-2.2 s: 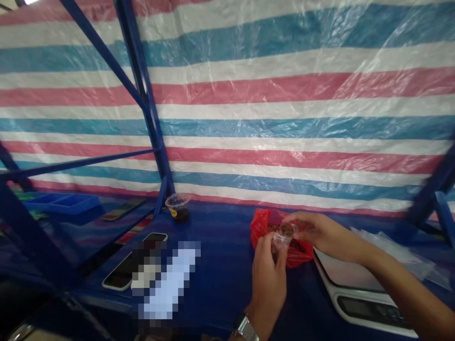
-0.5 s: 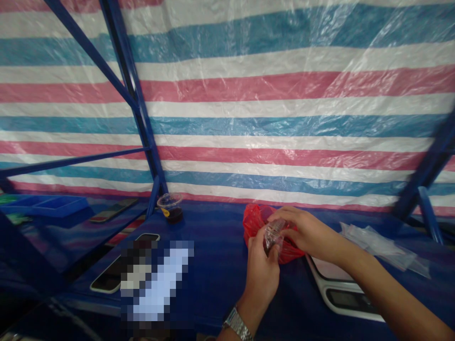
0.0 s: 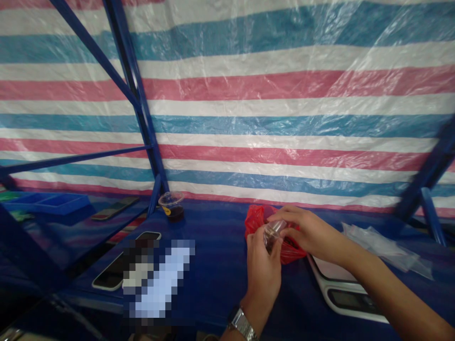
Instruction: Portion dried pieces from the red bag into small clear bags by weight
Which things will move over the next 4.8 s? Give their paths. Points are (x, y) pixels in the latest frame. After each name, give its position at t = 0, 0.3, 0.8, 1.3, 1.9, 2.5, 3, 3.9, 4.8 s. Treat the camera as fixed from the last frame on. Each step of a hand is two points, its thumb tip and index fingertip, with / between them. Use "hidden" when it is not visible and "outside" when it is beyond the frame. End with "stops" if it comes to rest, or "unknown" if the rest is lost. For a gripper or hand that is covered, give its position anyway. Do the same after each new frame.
small clear plastic cup: (277, 227) (277, 227) (277, 227) (281, 215) hidden hidden hidden hidden hidden
small clear zip bag: (271, 241) (272, 240) (272, 239) (269, 237) (268, 236) (345, 253) stops
left hand: (277, 236)/(272, 225) (279, 237)/(273, 224) (277, 236)/(271, 225) (273, 235)/(268, 226) (270, 232)/(262, 219) (287, 244)/(274, 221) (285, 245)/(284, 231) (290, 248)/(294, 237) (288, 247)/(292, 236)
right hand: (284, 227)/(266, 221) (285, 229)/(265, 221) (284, 227)/(266, 220) (282, 218)/(271, 214) (276, 236)/(276, 238) (339, 226)/(335, 231) (354, 225)/(344, 225) (351, 224)/(342, 224) (349, 223)/(342, 225)

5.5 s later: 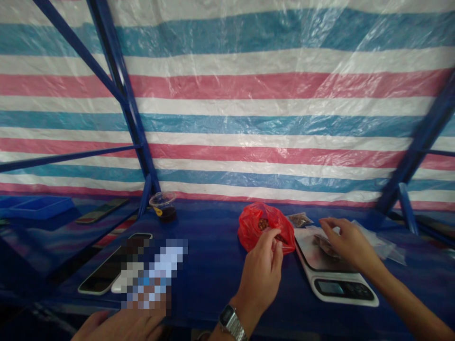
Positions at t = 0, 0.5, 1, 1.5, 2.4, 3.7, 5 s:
small clear zip bag: (326, 246) (326, 246) (322, 238) (281, 239) (287, 252) (283, 251) (283, 256)
left hand: (278, 242)/(281, 231) (278, 241)/(282, 231) (280, 242)/(285, 234) (275, 235)/(283, 227) (283, 240)/(286, 236) (278, 240)/(283, 241) (276, 240)/(283, 248)
right hand: (321, 222)/(317, 225) (323, 221)/(320, 223) (317, 225)/(315, 223) (288, 232)/(283, 231) (289, 235)/(288, 241) (283, 240)/(283, 244) (282, 242)/(281, 247)

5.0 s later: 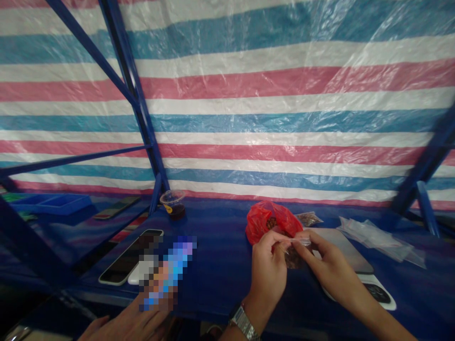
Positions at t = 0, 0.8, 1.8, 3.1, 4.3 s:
small clear zip bag: (294, 253) (293, 249) (312, 213) (315, 215) (315, 215)
small clear zip bag: hidden hidden hidden (364, 213) (307, 248)
left hand: (286, 238)/(293, 246) (282, 235)/(287, 244) (276, 232)/(285, 234) (284, 234)/(290, 238) (306, 259)/(309, 232)
right hand: (292, 239)/(291, 245) (293, 239)/(291, 241) (313, 195)/(313, 202) (352, 212)/(353, 206) (299, 253)/(299, 232)

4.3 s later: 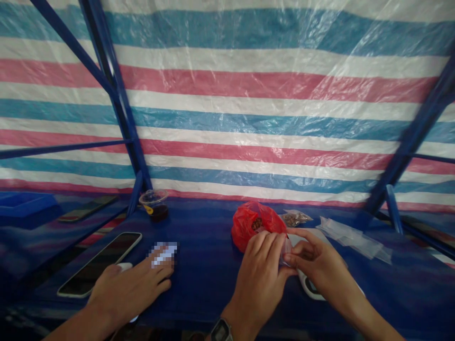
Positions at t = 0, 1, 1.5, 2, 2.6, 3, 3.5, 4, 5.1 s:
small clear plastic cup: hidden hidden hidden hidden (255, 226) (255, 228) (248, 228) (254, 237) (255, 235)
small clear zip bag: (289, 249) (263, 251) (251, 246) (244, 235) (238, 234) (243, 237) (243, 239) (233, 239) (230, 238)
left hand: (287, 260)/(291, 233) (268, 252)/(261, 248) (257, 243)/(254, 243) (247, 225)/(251, 233) (244, 232)/(241, 225) (229, 244)/(220, 231) (137, 247)/(156, 244) (237, 247)/(228, 238) (241, 236)/(233, 230)
right hand: (281, 254)/(282, 233) (265, 234)/(258, 234) (263, 221)/(257, 220) (256, 228)/(252, 229) (260, 228)/(253, 222) (260, 230)/(250, 223) (259, 231)/(240, 232) (268, 239)/(250, 238) (259, 240)/(250, 236)

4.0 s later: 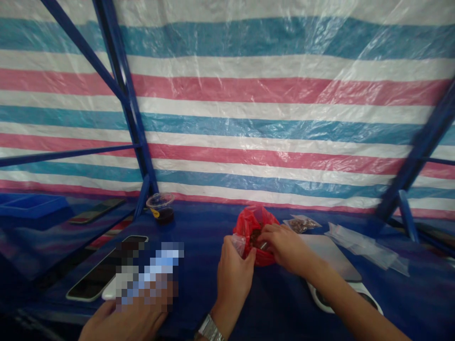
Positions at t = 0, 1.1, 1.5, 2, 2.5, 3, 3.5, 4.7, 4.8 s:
small clear plastic cup: (262, 242) (263, 241) (268, 230) (260, 236) (269, 249) (266, 247) (258, 243) (263, 238) (261, 240)
small clear zip bag: (240, 244) (237, 243) (240, 240) (252, 247) (239, 251) (243, 251) (252, 253) (234, 242) (235, 242)
left hand: (244, 252)/(235, 244) (248, 242)/(240, 235) (246, 237)/(240, 229) (256, 244)/(253, 233) (246, 247)/(242, 249) (249, 253)/(248, 247) (260, 249)/(257, 245) (241, 243)/(239, 240) (243, 242)/(239, 240)
right hand: (276, 245)/(257, 243) (267, 246)/(258, 241) (270, 234)/(263, 229) (270, 238)/(251, 237) (277, 251)/(262, 249) (273, 252)/(261, 249) (266, 242)/(247, 242) (267, 243)/(256, 236) (265, 245)/(255, 237)

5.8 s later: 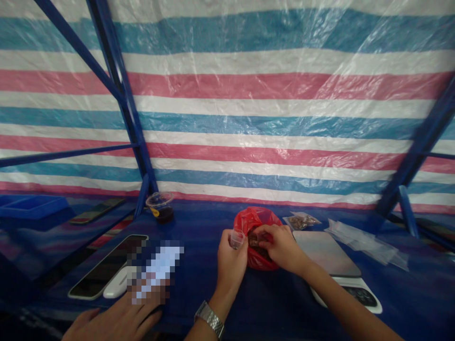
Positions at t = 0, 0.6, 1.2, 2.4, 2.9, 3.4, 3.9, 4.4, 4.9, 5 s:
small clear plastic cup: (257, 241) (254, 236) (253, 234) (258, 232) (256, 229) (252, 231) (249, 236) (247, 234) (255, 226) (258, 233)
small clear zip bag: (236, 241) (248, 245) (247, 244) (229, 238) (231, 238) (241, 241) (245, 245) (242, 245) (240, 242) (238, 241)
right hand: (261, 243)/(253, 237) (260, 238)/(248, 235) (261, 233)/(245, 233) (259, 235)/(251, 229) (258, 234)/(251, 229) (259, 233)/(246, 230) (260, 235)/(244, 238) (256, 233)/(243, 237) (261, 229)/(248, 227) (261, 236)/(250, 233)

